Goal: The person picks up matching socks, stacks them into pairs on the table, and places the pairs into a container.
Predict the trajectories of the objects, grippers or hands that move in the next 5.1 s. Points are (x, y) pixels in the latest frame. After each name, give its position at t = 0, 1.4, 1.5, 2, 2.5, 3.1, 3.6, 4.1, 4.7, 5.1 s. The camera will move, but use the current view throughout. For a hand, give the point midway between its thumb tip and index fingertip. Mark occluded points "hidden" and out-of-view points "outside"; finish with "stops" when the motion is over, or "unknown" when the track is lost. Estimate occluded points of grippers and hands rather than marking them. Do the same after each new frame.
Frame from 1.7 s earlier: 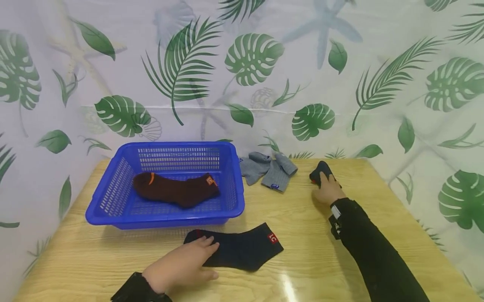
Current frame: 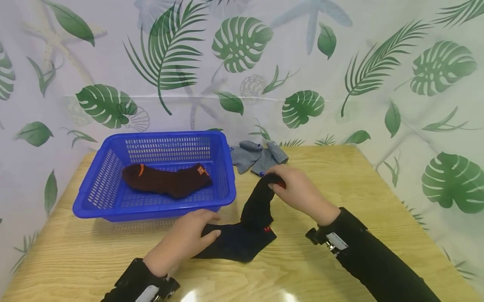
navy sock with red marks: (233, 243) (233, 243) (233, 243) hidden hidden hidden hidden (224, 237) (223, 240) (214, 243)
navy sock with red marks: (259, 203) (238, 221) (233, 233) (227, 238) (227, 238) (227, 235) (225, 236) (228, 237) (228, 239) (224, 240)
left hand: (231, 219) (210, 211) (206, 217) (202, 228) (202, 227) (237, 258) (232, 268) (209, 222) (201, 218) (196, 226)
right hand: (273, 177) (281, 187) (274, 200) (265, 212) (264, 213) (249, 252) (253, 266) (267, 213) (269, 219) (265, 213)

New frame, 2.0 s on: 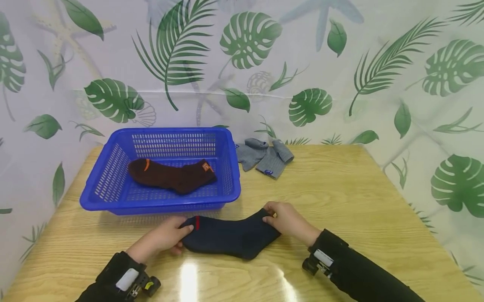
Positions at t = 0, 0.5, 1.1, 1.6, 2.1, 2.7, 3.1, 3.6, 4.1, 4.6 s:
navy sock with red marks: hidden hidden hidden hidden (232, 234) (230, 237) (222, 241) (184, 215) (160, 168) (163, 173)
navy sock with red marks: (231, 235) (231, 235) (231, 232) (230, 233) (233, 234) (232, 236) (228, 237) (204, 209) (170, 162) (172, 169)
left hand: (206, 224) (206, 223) (240, 255) (235, 265) (214, 219) (206, 215) (200, 222) (167, 195) (150, 138) (150, 145)
right hand: (269, 210) (269, 211) (253, 249) (256, 263) (272, 212) (273, 217) (270, 212) (254, 185) (216, 153) (215, 159)

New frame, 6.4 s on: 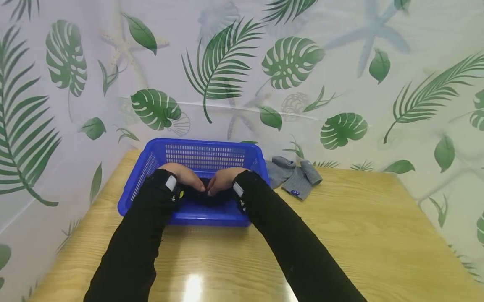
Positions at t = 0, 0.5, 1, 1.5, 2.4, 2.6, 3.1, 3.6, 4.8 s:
navy sock with red marks: (206, 193) (233, 193) stops
gray sock with blue marks: (302, 179) (302, 179) (307, 192) (304, 233) (317, 240) (299, 249) (277, 249) (281, 248) (296, 248)
left hand: (216, 184) (243, 185) (269, 214) (287, 228) (269, 233) (254, 231) (240, 226) (237, 239) (236, 237)
right hand: (220, 187) (281, 160) (299, 205) (303, 242) (342, 217) (330, 231) (310, 238) (300, 244) (309, 240)

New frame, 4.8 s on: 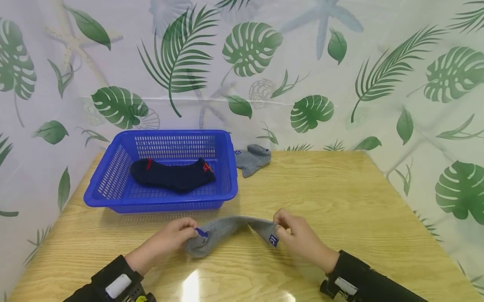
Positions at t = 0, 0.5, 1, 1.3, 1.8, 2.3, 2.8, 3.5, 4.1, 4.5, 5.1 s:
gray sock with blue marks: (234, 224) (240, 245) (238, 238) (239, 237) (249, 265) stops
gray sock with blue marks: (253, 159) (253, 159) (253, 159) (253, 159) (253, 159) (253, 159) (256, 167) (267, 203) (256, 196) (255, 205) (260, 225)
left hand: (210, 227) (211, 222) (216, 224) (241, 257) (235, 268) (230, 249) (229, 253) (235, 267) (237, 232) (238, 212) (247, 216)
right hand: (280, 222) (276, 214) (273, 221) (253, 253) (256, 264) (255, 186) (261, 187) (257, 189) (266, 183) (271, 177) (280, 197)

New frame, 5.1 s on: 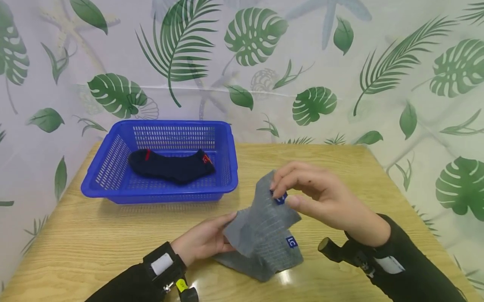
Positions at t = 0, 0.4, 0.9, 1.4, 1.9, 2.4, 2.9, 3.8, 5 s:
gray sock with blue marks: (257, 265) (257, 265) (257, 265) (257, 265) (257, 265) (257, 265) (257, 265) (227, 251) (171, 170)
gray sock with blue marks: (261, 220) (259, 225) (253, 251) (250, 250) (250, 252) (250, 252) (250, 252) (237, 251) (174, 165)
left hand: (247, 210) (224, 207) (221, 218) (223, 221) (250, 263) (245, 267) (229, 222) (203, 224) (150, 140)
right hand: (283, 193) (298, 192) (293, 226) (288, 234) (267, 270) (268, 284) (288, 231) (283, 233) (214, 148)

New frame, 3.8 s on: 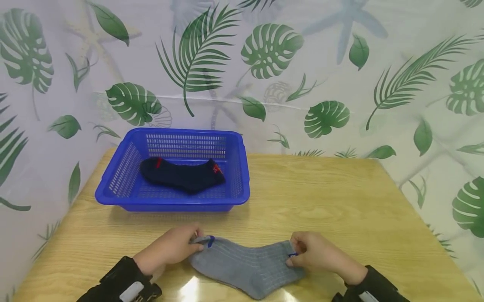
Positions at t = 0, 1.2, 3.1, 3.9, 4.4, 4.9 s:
gray sock with blue marks: (248, 270) (185, 179) (220, 218) (218, 224) stops
gray sock with blue marks: (248, 264) (185, 173) (219, 209) (217, 212) (219, 222) (218, 213)
left hand: (213, 235) (163, 147) (193, 193) (205, 187) (220, 222) (208, 206)
right hand: (295, 247) (225, 157) (262, 185) (245, 189) (232, 221) (245, 206)

